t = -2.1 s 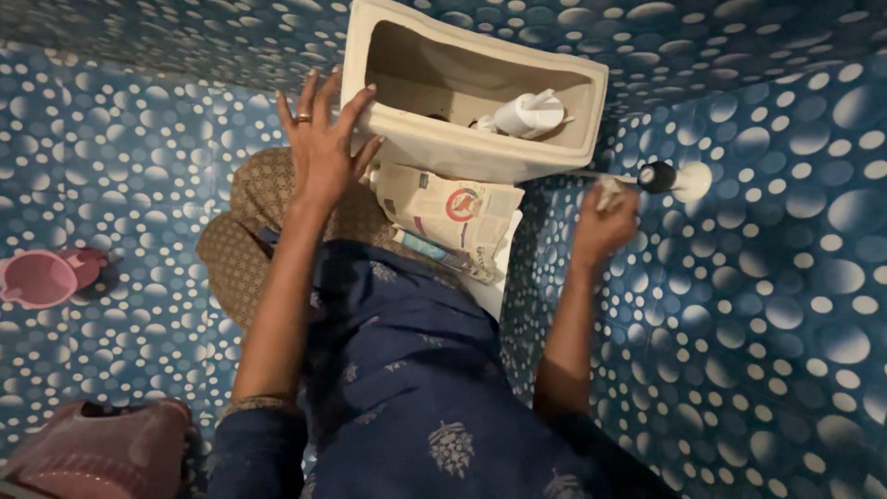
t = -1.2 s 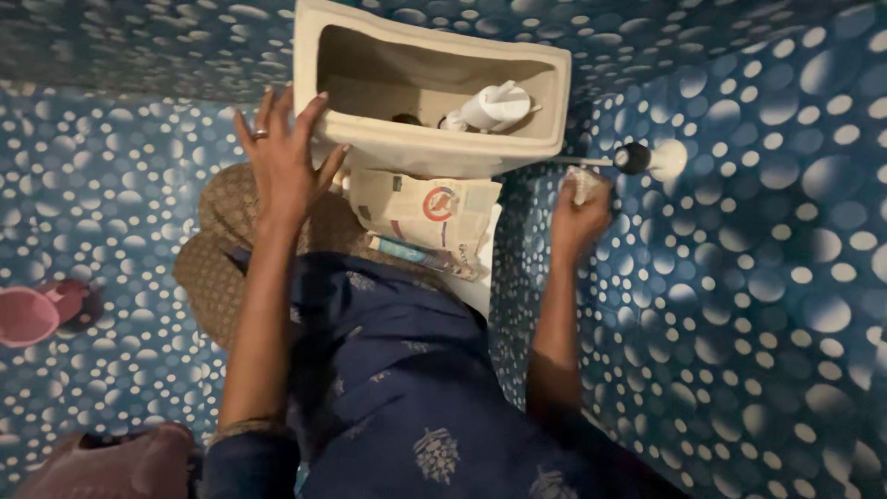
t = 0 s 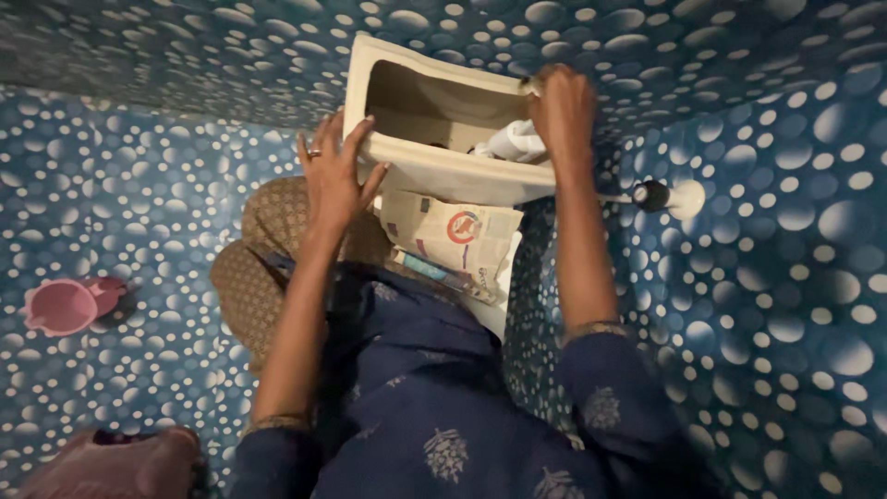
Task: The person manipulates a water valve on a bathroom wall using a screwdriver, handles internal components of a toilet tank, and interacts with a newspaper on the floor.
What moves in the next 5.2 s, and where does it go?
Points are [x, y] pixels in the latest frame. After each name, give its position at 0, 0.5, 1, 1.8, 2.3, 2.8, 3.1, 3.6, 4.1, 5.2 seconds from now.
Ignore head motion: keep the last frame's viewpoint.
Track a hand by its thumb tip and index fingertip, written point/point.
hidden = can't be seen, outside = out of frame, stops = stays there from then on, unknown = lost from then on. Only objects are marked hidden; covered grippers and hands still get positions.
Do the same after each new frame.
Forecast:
small crumpled piece of newspaper: [532, 86] [393, 63] [360, 93] [533, 196] [596, 187] [576, 108] [502, 88] [372, 62] [588, 108] [439, 159]
left hand: [387, 167]/[367, 119] [389, 168]/[370, 120] [378, 163]/[325, 119] [381, 128]/[348, 103] [383, 129]/[355, 88] [377, 132]/[346, 92] [375, 133]/[343, 94] [379, 137]/[346, 97] [380, 134]/[344, 91] [379, 130]/[352, 88]
right hand: [535, 94]/[543, 79] [407, 71]/[414, 63] [379, 95]/[357, 80] [547, 213]/[534, 191] [590, 189]/[597, 182] [577, 113]/[581, 99] [506, 93]/[501, 80] [383, 74]/[370, 52] [578, 111]/[587, 99] [434, 165]/[439, 149]

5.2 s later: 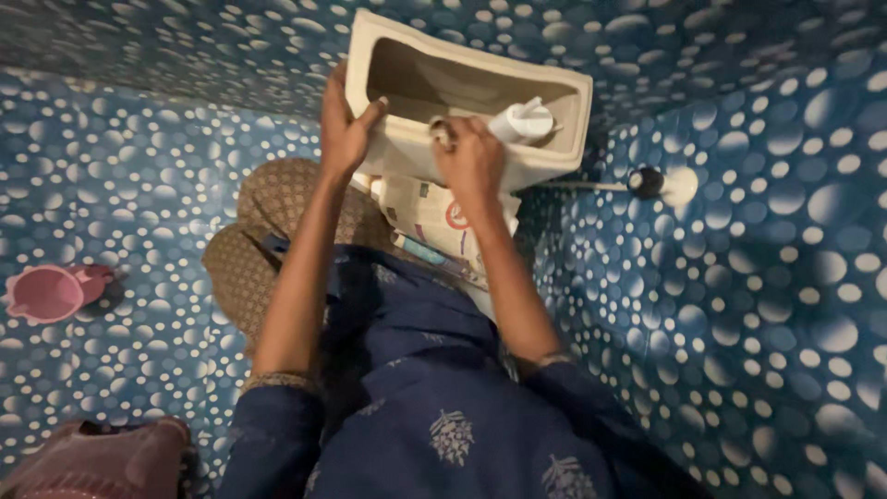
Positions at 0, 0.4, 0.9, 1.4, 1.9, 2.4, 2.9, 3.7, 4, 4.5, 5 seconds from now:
small crumpled piece of newspaper: [442, 133] [367, 104] [351, 56] [347, 36] [362, 35] [397, 31] [436, 36] [415, 48] [418, 38] [517, 55] [609, 92]
left hand: [381, 104]/[354, 61] [320, 112]/[330, 94] [367, 118]/[316, 94] [363, 115]/[298, 95] [363, 117]/[302, 98] [359, 117]/[303, 95] [354, 120]/[299, 95] [355, 115]/[292, 92] [355, 116]/[293, 94] [353, 115]/[288, 85] [375, 92]/[319, 61]
right hand: [436, 139]/[442, 123] [374, 112]/[362, 98] [366, 47]/[348, 41] [359, 33]/[355, 28] [384, 26]/[368, 14] [410, 44]/[398, 31] [444, 42]/[438, 38] [432, 52]/[419, 33] [432, 48]/[425, 38] [520, 58]/[520, 56] [605, 91]/[615, 85]

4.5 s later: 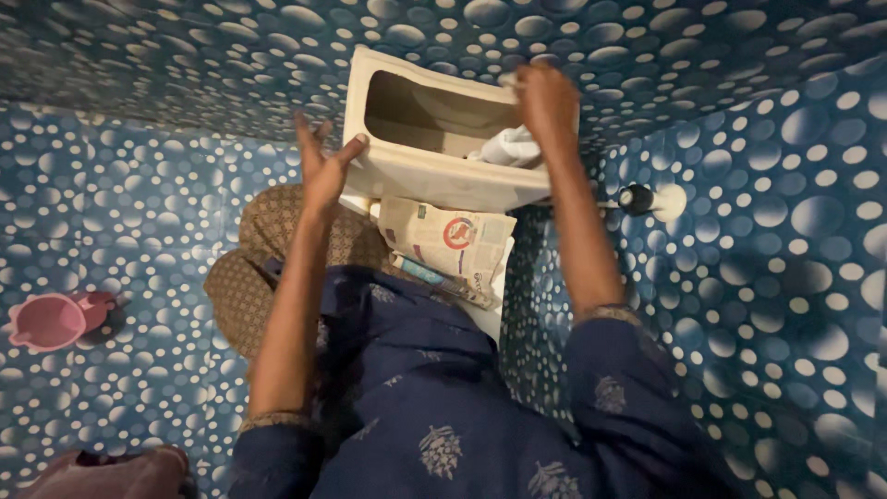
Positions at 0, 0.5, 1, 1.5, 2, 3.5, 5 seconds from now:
small crumpled piece of newspaper: [517, 82] [606, 116] [598, 99] [570, 99] [600, 154] [318, 157] [583, 223]
left hand: [360, 142]/[296, 114] [382, 120]/[327, 91] [378, 118]/[357, 108] [381, 116]/[357, 108] [378, 118]/[364, 111] [272, 187]/[292, 181] [355, 142]/[333, 124]
right hand: [520, 85]/[520, 83] [601, 115]/[611, 109] [599, 102]/[602, 92] [582, 106]/[573, 95] [598, 158]/[606, 153] [329, 156]/[312, 143] [577, 222]/[592, 219]

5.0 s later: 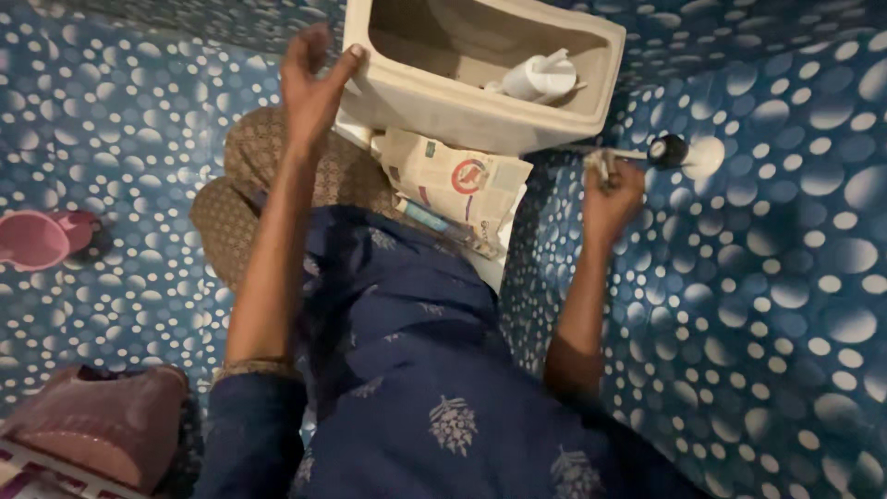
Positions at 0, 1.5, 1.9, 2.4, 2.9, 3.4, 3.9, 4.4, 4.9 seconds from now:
small crumpled piece of newspaper: [601, 166] [421, 127] [573, 160] [571, 150] [479, 129] [367, 112] [579, 171] [419, 133] [379, 126]
left hand: [350, 56]/[325, 34] [364, 59]/[302, 22] [359, 57]/[304, 20] [360, 52]/[307, 21] [353, 48]/[298, 22] [353, 51]/[288, 25] [355, 57]/[301, 28] [356, 53]/[295, 25] [356, 55]/[294, 28]
right hand: [595, 165]/[612, 162] [417, 127]/[423, 124] [565, 156]/[567, 161] [562, 157]/[578, 157] [464, 135]/[480, 132] [363, 124]/[372, 113] [575, 176]/[581, 181] [414, 139]/[425, 128] [386, 139]/[391, 133]

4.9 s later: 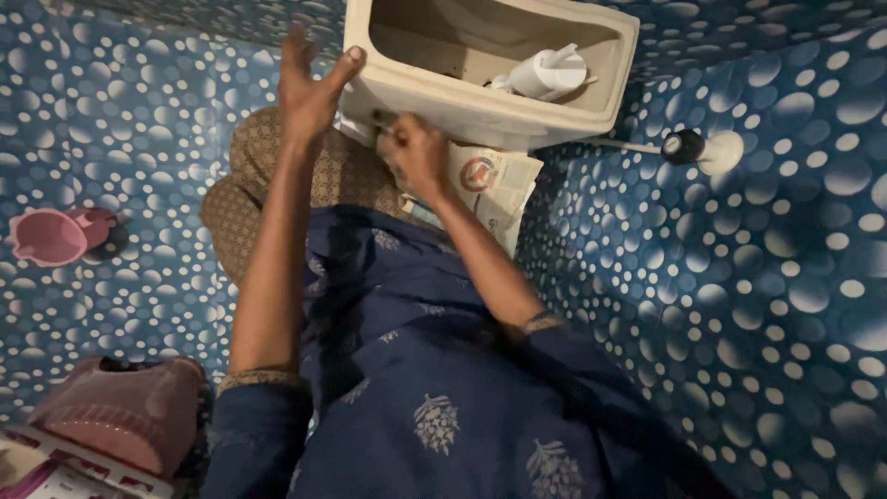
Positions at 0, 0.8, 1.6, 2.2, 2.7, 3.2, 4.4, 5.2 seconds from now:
small crumpled piece of newspaper: [385, 125] [566, 146] [410, 102] [614, 145] [477, 120] [340, 88] [343, 114] [568, 157]
left hand: [358, 55]/[296, 26] [295, 79]/[288, 69] [312, 91]/[294, 73] [323, 95]/[303, 71] [322, 95]/[302, 70] [320, 99]/[298, 74] [314, 94]/[293, 69] [322, 94]/[300, 68]
right hand: [392, 139]/[398, 131] [559, 150]/[571, 154] [414, 114]/[422, 108] [613, 157]/[630, 137] [469, 125]/[473, 93] [349, 103]/[360, 96] [350, 124]/[359, 116] [565, 157]/[576, 161]

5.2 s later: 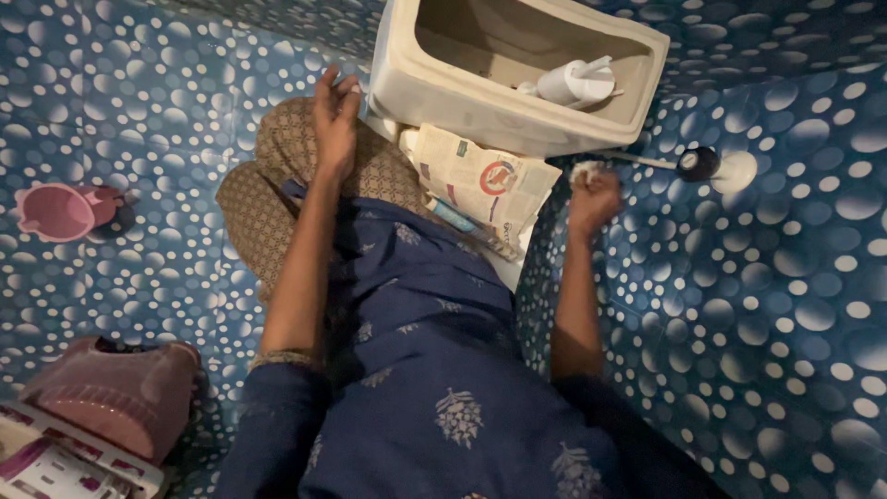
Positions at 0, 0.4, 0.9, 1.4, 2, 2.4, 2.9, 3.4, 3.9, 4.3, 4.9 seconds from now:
small crumpled piece of newspaper: [585, 173] [467, 139] [449, 129] [608, 178] [546, 158] [544, 156] [519, 162] [501, 154] [509, 145] [516, 138] [506, 142]
left hand: [354, 93]/[335, 66] [354, 94]/[333, 67] [352, 97]/[332, 69] [356, 95]/[339, 68] [355, 99]/[343, 72] [373, 94]/[371, 72] [504, 169]/[496, 120] [500, 171]/[494, 130] [498, 154]/[482, 136] [487, 144]/[474, 142] [492, 158]/[490, 123]
right hand: [581, 173]/[593, 178] [460, 146]/[470, 138] [448, 130]/[454, 123] [609, 184]/[619, 187] [557, 145]/[541, 129] [543, 156]/[538, 161] [528, 148]/[513, 155] [519, 151]/[512, 130] [521, 173]/[536, 115] [519, 159]/[546, 111] [519, 150]/[527, 139]

